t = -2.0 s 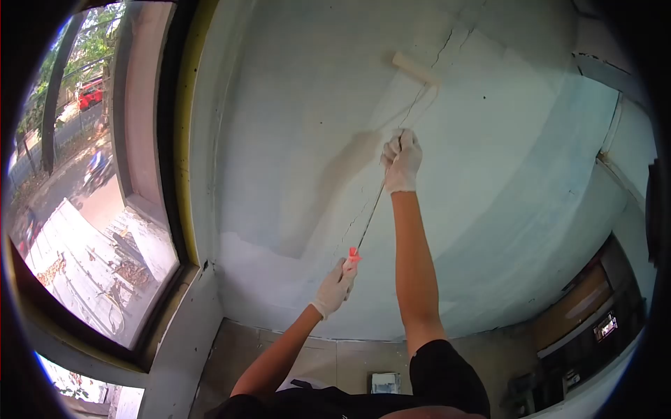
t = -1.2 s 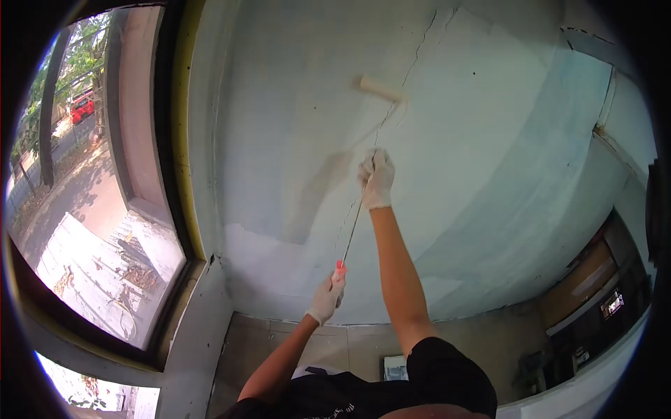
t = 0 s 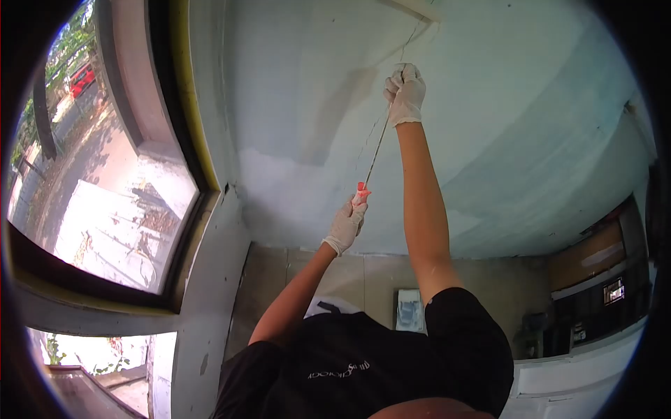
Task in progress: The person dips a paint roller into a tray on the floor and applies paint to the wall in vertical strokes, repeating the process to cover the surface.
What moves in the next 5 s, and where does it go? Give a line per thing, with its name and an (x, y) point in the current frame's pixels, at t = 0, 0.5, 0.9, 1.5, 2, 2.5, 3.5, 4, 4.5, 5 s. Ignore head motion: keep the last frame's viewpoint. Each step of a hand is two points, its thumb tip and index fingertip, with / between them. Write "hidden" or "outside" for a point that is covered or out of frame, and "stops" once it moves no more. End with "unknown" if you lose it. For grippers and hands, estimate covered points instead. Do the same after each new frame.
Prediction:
long-handled paint roller with red grip: (387, 120) (340, 206) (329, 240) (339, 205) (386, 121) (344, 213) (367, 157) (430, 22) (392, 58) (341, 195)
left hand: (364, 206)/(363, 202) (327, 278)/(329, 273) (325, 305)/(328, 307) (324, 280)/(324, 276) (358, 202)/(357, 199) (334, 283)/(335, 282) (347, 244)/(349, 244) (392, 116)/(387, 118) (369, 147)/(367, 154) (329, 271)/(329, 269)
right hand: (405, 65)/(400, 73) (352, 166)/(345, 173) (334, 204)/(330, 209) (351, 170)/(343, 176) (404, 69)/(400, 76) (353, 176)/(349, 182) (383, 116)/(376, 122) outside (408, 2)/(404, 7) (348, 155)/(346, 162)

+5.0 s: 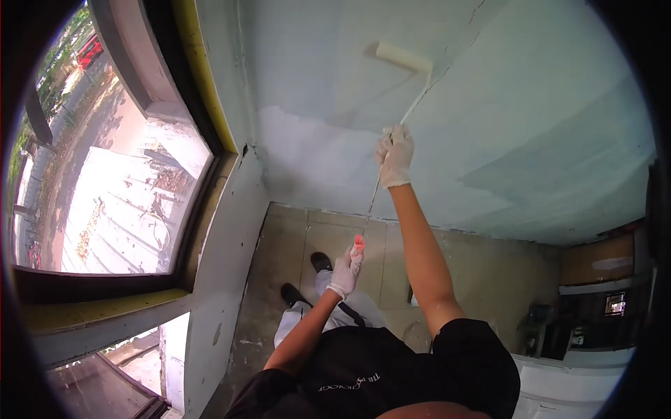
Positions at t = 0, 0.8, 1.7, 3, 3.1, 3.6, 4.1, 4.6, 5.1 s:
long-handled paint roller with red grip: (382, 170) (341, 151) (304, 6) outside outside (340, 130) (319, 223) (374, 241) (428, 263)
left hand: (360, 253)/(359, 249) (319, 247)/(319, 239) (290, 125)/(298, 144) (301, 115)/(311, 115) (322, 69)/(328, 88) (327, 224)/(330, 223) (308, 292)/(307, 290) (323, 298)/(316, 290) (406, 299)/(394, 295)
right hand: (396, 125)/(393, 133) (353, 112)/(350, 124) outside outside unknown

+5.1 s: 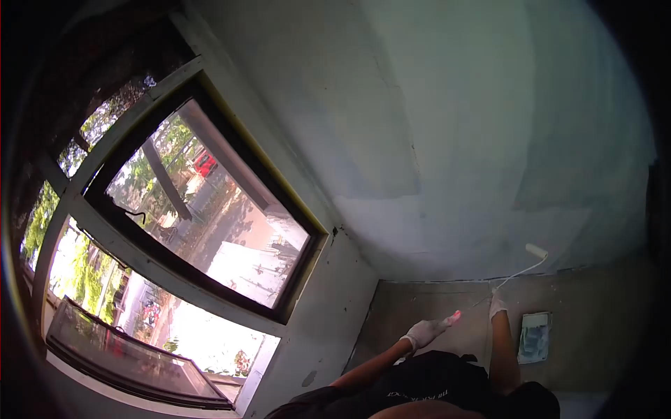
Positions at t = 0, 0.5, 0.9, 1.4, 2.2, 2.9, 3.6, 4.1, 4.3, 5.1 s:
long-handled paint roller with red grip: (486, 296) (535, 329) (550, 343) (545, 358) (550, 337) (548, 331) (549, 334) (549, 362) (549, 337) (525, 345)
left hand: (446, 326)/(443, 327) (535, 336)/(531, 330) (493, 306)/(493, 305) (429, 334)/(429, 334) (453, 362)/(451, 361) (458, 363)/(455, 366) (458, 366)/(456, 367) (459, 371)/(457, 372) (453, 370)/(452, 368) (437, 391)/(439, 387)
right hand: (495, 286)/(492, 289) (530, 331)/(525, 331) (548, 347)/(543, 348) (541, 377)/(537, 383) (553, 349)/(550, 355) (550, 344)/(548, 351) (549, 350)/(547, 355) (547, 375)/(546, 377) (548, 354)/(546, 358) (531, 389)/(531, 393)

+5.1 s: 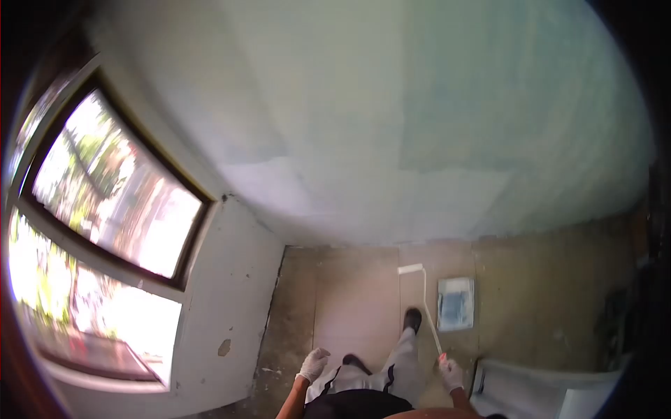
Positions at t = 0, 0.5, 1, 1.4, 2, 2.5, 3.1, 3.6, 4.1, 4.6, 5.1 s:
long-handled paint roller with red grip: (429, 314) (285, 187) (258, 122) (217, 27) outside outside (241, 8) (260, 79) (279, 137) (295, 196) (307, 219)
left hand: (325, 359)/(328, 354) (314, 311)/(310, 293) (276, 227)/(271, 209) (261, 138)/(252, 121) (253, 86)/(229, 61) (254, 84)/(234, 61) (264, 100)/(248, 75) (281, 173)/(263, 145) (294, 230)/(279, 203) (300, 277)/(294, 256) (306, 296)/(303, 283)
right hand: (442, 363)/(444, 367) (310, 302)/(312, 292) (245, 119)/(245, 110) outside outside outside outside (257, 3)/(257, 9) (280, 64)/(276, 67) (300, 132)/(296, 132) (316, 171)/(314, 170)

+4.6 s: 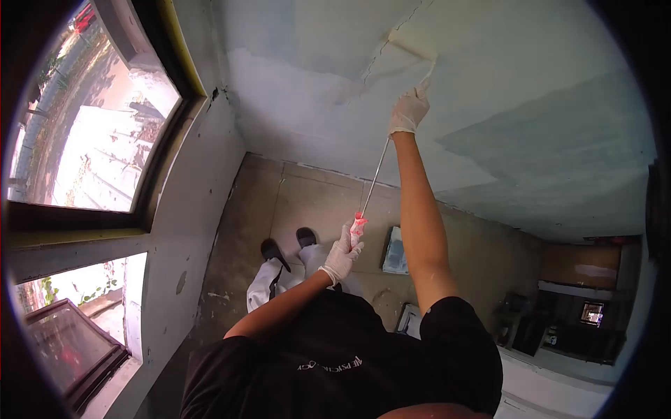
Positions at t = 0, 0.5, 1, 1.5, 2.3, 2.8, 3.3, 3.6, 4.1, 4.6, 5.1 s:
long-handled paint roller with red grip: (384, 154) (363, 170) (359, 174) (386, 139) (489, 36) hidden outside (458, 66) (387, 149) (358, 175) (380, 143)
left hand: (360, 243)/(352, 217) (350, 258)/(342, 240) (346, 260)/(337, 245) (357, 239)/(344, 220) (429, 154)/(421, 122) (509, 57)/(499, 22) (462, 106)/(457, 84) (406, 180)/(402, 164) (362, 253)/(362, 234) (346, 273)/(343, 255) (348, 257)/(342, 244)
right hand: (416, 85)/(408, 79) (382, 117)/(377, 113) (381, 120)/(373, 121) (422, 77)/(415, 90) outside unknown

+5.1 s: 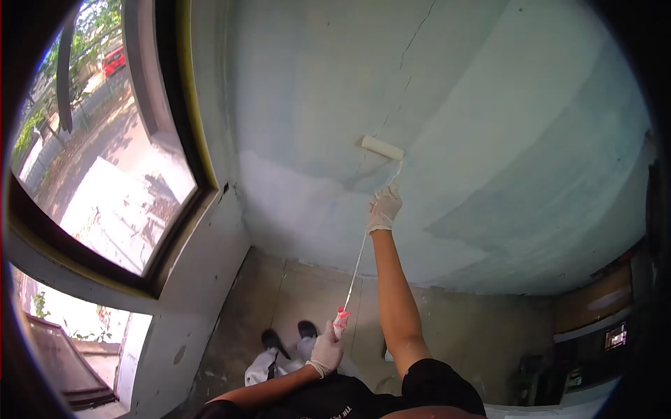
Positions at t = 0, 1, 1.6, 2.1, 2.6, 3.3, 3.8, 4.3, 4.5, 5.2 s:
long-handled paint roller with red grip: (365, 239) (495, 40) (420, 144) (370, 238) (419, 212) (483, 124) (474, 76) (465, 73) (459, 71) (413, 30)
left hand: (341, 338)/(336, 327) (444, 167)/(435, 148) (383, 260)/(382, 245) (354, 334)/(354, 322) (369, 318)/(361, 297) (385, 274)/(372, 242) (241, 352)/(242, 347) unknown
right hand: (393, 180)/(386, 193) outside (460, 70)/(452, 80) (389, 182)/(392, 170) (407, 246)/(399, 233) (444, 218)/(438, 215) (435, 164)/(426, 175) unknown

